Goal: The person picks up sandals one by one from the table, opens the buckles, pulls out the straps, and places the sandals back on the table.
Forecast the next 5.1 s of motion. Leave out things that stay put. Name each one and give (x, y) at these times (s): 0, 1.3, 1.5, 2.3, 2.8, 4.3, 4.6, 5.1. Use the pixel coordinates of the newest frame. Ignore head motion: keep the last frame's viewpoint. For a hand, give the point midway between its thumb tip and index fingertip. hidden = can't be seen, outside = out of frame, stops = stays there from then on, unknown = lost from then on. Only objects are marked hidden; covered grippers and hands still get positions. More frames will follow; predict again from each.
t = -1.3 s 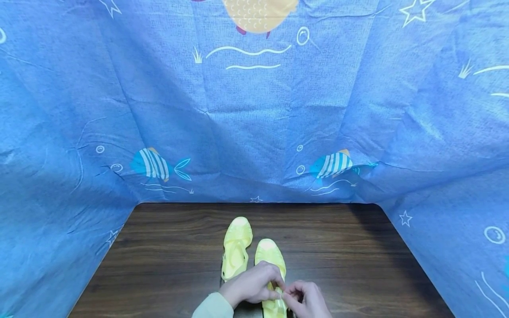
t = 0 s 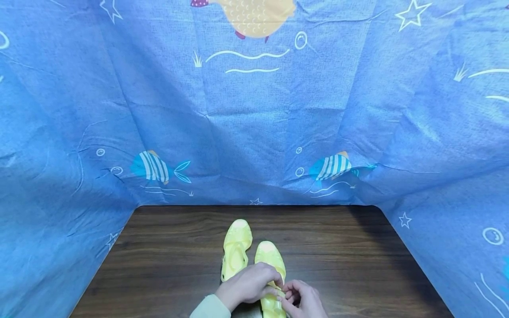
left hand: (282, 296) (278, 292) (279, 291) (278, 291) (278, 292) (272, 279) (268, 277) (278, 290)

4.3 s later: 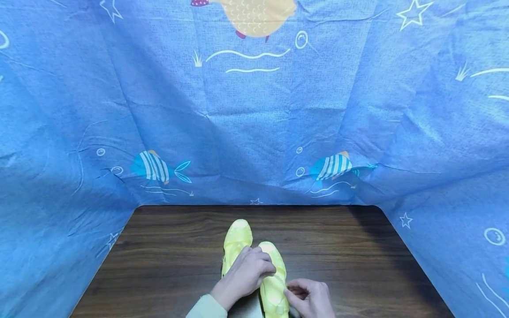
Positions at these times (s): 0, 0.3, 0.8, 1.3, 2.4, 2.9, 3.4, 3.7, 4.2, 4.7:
yellow sandal: (274, 282) (274, 281) (273, 281) (272, 280) (271, 281) (272, 279) (273, 278) (272, 268) (270, 256) (270, 254)
left hand: (273, 279) (268, 277) (279, 290) (287, 294) (260, 300) unknown

